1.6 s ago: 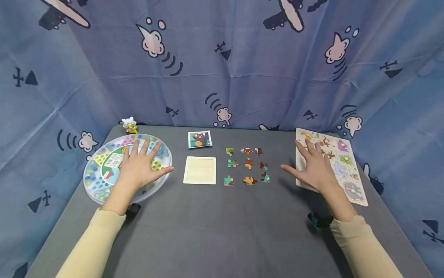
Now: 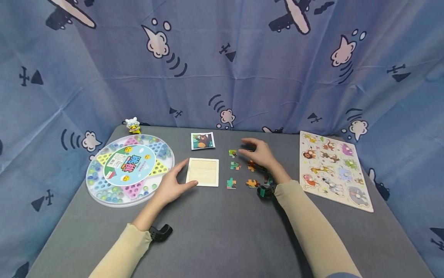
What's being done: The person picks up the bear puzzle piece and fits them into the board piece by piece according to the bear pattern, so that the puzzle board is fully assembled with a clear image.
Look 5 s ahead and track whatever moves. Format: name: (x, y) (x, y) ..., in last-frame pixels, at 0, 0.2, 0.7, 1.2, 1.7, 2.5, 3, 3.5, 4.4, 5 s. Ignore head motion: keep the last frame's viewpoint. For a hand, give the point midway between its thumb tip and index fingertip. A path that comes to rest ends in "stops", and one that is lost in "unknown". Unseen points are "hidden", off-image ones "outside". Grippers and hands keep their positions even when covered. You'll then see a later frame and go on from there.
lime green corner puzzle piece: (233, 153) (233, 153) (233, 153) (233, 153) (233, 153) (231, 149) (222, 150) (210, 155) (195, 164) (195, 164)
right hand: (248, 145) (245, 147) (243, 153) (242, 153) (242, 152) (240, 148) (231, 150) (220, 155) (205, 163) (204, 163)

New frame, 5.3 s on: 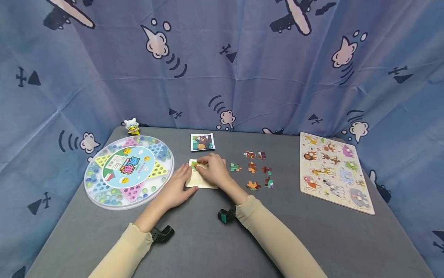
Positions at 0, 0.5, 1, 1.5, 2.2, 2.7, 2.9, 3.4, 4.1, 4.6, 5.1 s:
right hand: (204, 164) (204, 164) (204, 165) (206, 166) (221, 161) (248, 151) (256, 150) (260, 153) stops

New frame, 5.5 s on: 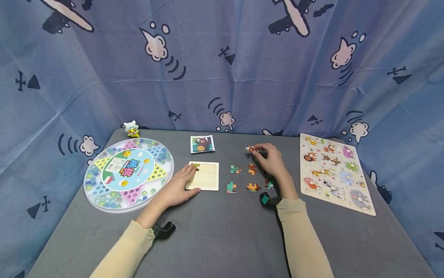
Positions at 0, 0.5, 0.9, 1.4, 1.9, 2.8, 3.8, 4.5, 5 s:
brown bear face puzzle piece: (251, 150) (254, 141) (254, 141) (246, 143) (230, 148) (206, 161) (203, 167) stops
right hand: (261, 149) (264, 142) (263, 142) (255, 144) (239, 148) (215, 161) (212, 167) stops

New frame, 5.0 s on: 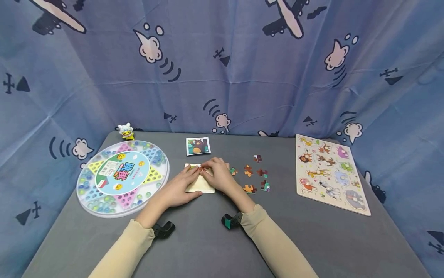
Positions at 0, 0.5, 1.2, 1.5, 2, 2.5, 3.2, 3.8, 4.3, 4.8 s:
right hand: (208, 169) (208, 169) (208, 169) (207, 167) (210, 164) (223, 159) (259, 146) (272, 148) (268, 156) (266, 158)

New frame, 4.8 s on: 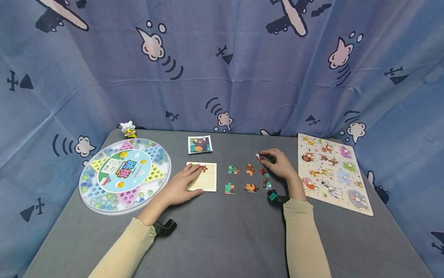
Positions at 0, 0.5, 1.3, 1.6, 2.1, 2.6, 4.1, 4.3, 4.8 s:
dark purple corner puzzle piece: (259, 157) (260, 157) (260, 156) (260, 156) (262, 150) (260, 144) (233, 153) (224, 157) (210, 166)
right hand: (268, 157) (269, 156) (269, 156) (269, 155) (271, 149) (269, 145) (242, 152) (233, 156) (218, 165)

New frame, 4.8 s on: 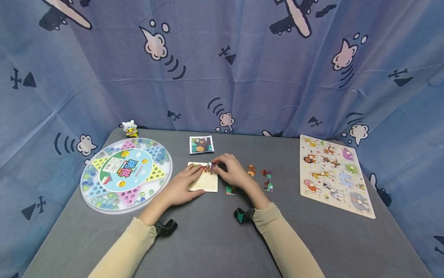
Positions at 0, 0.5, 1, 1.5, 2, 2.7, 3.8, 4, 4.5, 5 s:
right hand: (220, 165) (220, 167) (220, 168) (220, 168) (219, 169) (219, 169) (224, 164) (230, 158) (244, 157) (245, 169)

